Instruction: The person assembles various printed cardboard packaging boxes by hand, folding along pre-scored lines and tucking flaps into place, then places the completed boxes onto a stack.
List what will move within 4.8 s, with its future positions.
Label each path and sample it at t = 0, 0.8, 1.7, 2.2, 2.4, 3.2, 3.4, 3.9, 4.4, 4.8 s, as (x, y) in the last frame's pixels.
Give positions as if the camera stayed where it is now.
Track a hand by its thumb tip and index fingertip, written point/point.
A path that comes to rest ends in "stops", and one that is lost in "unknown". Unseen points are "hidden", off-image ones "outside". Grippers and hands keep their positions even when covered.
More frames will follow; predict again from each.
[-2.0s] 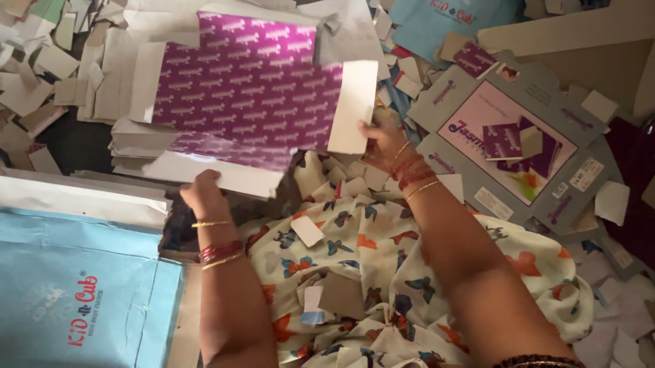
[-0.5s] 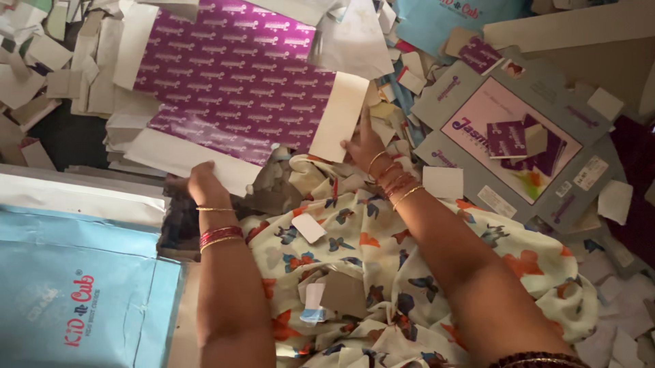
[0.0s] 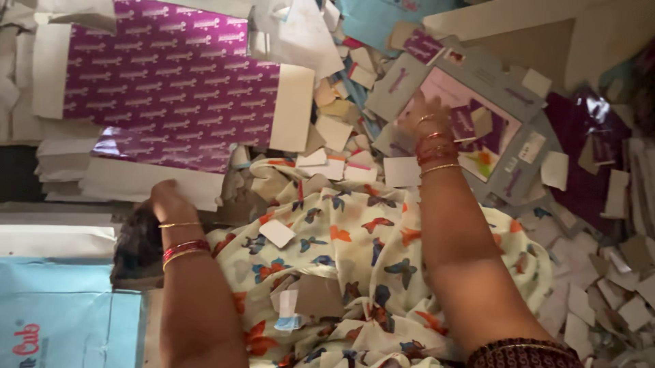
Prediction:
grey and pink Jasmine box: (463, 125) (471, 96) (416, 131) (408, 132) (404, 124) (408, 124) (408, 125) (400, 124) (389, 127) (402, 116)
left hand: (168, 176)/(157, 180) (272, 170)/(252, 145) (345, 174)/(337, 155) (346, 177)/(354, 161) (348, 176)/(353, 173) (338, 154)/(342, 149) (346, 155)/(357, 155) (334, 148)/(334, 142) (289, 154)/(300, 138) (261, 135)/(292, 123)
right hand: (396, 114)/(407, 89) (489, 88)/(495, 82) (425, 142)/(442, 123) (370, 201)/(356, 187) (379, 171)/(377, 153) (370, 190)/(373, 179) (362, 188)/(364, 179) (407, 166)/(406, 157) (405, 193)/(398, 166) (409, 168)/(400, 155)

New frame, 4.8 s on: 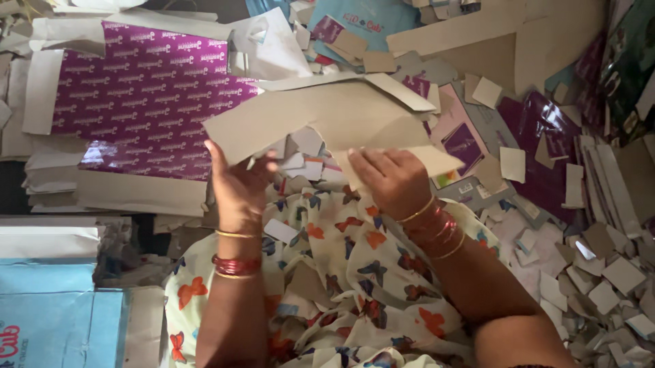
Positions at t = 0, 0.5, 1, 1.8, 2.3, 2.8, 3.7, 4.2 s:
grey and pink Jasmine box: (343, 118) (301, 136) (297, 126) (453, 52) (312, 124) (307, 131) (355, 97) (302, 105)
left hand: (210, 144)/(247, 133) (291, 173)/(295, 170) (277, 178)/(279, 167) (262, 159)/(264, 143) (268, 155)/(269, 138) (300, 165)/(287, 141) (331, 227)/(321, 221) (253, 152)/(285, 141)
right hand: (361, 172)/(352, 160) (317, 222)/(300, 204) (373, 161)/(377, 126) (511, 107)/(523, 89) (380, 170)/(364, 157) (386, 170)/(366, 162) (461, 116)/(456, 116) (391, 152)/(377, 146)

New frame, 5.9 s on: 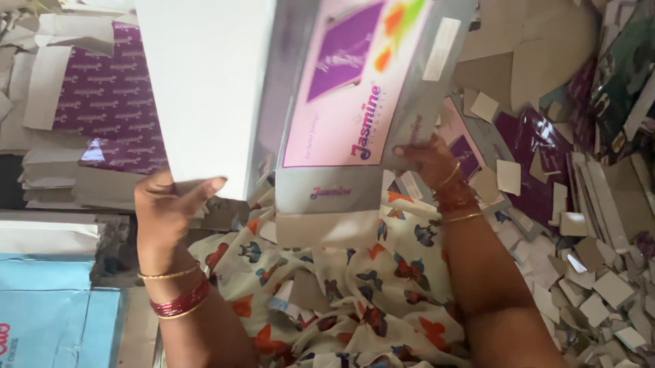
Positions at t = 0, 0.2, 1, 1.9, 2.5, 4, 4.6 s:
grey and pink Jasmine box: (338, 82) (330, 87) (306, 148) (312, 120) (217, 60) (123, 84) (167, 118)
left hand: (217, 183)/(210, 173) (226, 179)/(217, 170) (212, 175)/(200, 159) (205, 171)/(200, 164) (149, 161)/(142, 151) (141, 189)/(133, 188) (167, 169)/(157, 169)
right hand: (402, 155)/(397, 143) (413, 161)/(408, 146) (399, 161)/(406, 128) (424, 155)/(427, 142) (366, 125)/(342, 92) (251, 117)/(250, 122) (288, 141)/(289, 138)

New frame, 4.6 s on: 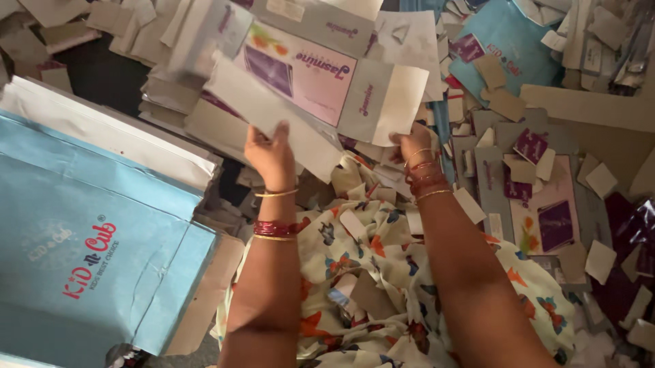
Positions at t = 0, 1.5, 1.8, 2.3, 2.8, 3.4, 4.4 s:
grey and pink Jasmine box: (297, 74) (283, 64) (284, 65) (285, 63) (292, 67) (297, 61) (304, 72)
left hand: (284, 123)/(274, 119) (262, 129)/(251, 127) (266, 128)/(256, 121) (254, 134)/(226, 130) (257, 139)/(205, 152) (264, 136)/(209, 160) (331, 153)/(310, 120)
right hand: (392, 135)/(392, 132) (385, 133)/(389, 129) (388, 122)/(393, 123) (382, 128)/(395, 99) (385, 143)/(388, 126) (389, 142)/(395, 126) (401, 150)/(413, 138)

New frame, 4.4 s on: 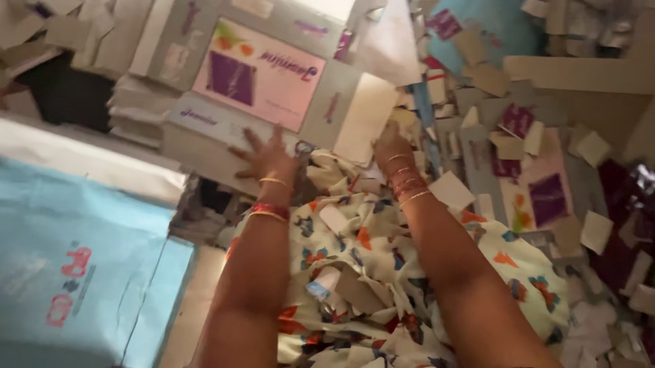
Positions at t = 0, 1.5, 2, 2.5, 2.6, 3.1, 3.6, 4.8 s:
grey and pink Jasmine box: (261, 77) (278, 79) stops
grey and pink Jasmine box: (532, 181) (550, 174) (560, 174) (582, 128) (619, 117) (553, 124) (497, 143) (496, 149)
left hand: (305, 153)/(279, 123) (409, 215)/(406, 197) (399, 210)/(396, 198) (395, 211)/(394, 195) (395, 211)/(394, 195) (392, 172)/(354, 136) (402, 195)/(401, 175) (392, 202)/(395, 137)
right hand: (376, 140)/(387, 127) (457, 165)/(472, 140) (495, 152)/(500, 152) (556, 148)/(557, 146) (623, 141)/(616, 148) (620, 142)/(612, 132) (535, 139)/(517, 131) (397, 212)/(427, 152)

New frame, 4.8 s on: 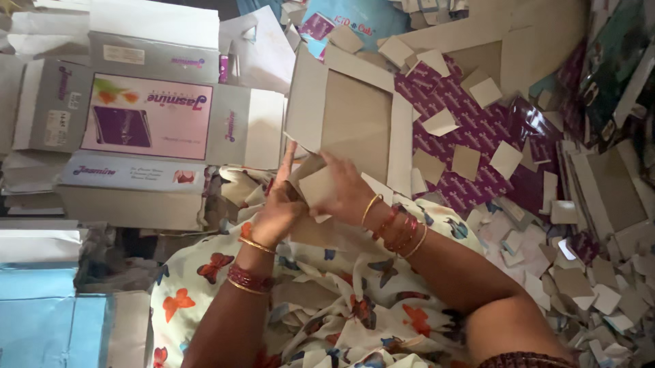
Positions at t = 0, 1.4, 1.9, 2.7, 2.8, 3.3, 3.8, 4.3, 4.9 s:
grey and pink Jasmine box: (353, 133) (350, 153) (344, 153) (322, 165) (320, 164) (320, 165) (329, 169) (342, 154) (330, 142)
left hand: (303, 207)/(290, 144) (303, 204)/(315, 183) (292, 201)/(303, 173) (259, 193)/(267, 165) (256, 193)/(265, 164) (256, 199)/(264, 166) (271, 206)/(284, 167) (280, 199)/(296, 160) (281, 176)/(221, 157)
right hand: (312, 216)/(323, 150) (335, 192)/(331, 178) (366, 210)/(355, 157) (367, 185)/(361, 171) (386, 164)/(379, 149) (429, 142)/(466, 116) (385, 165)/(396, 144) (398, 125)/(382, 131) (437, 134)/(423, 125)

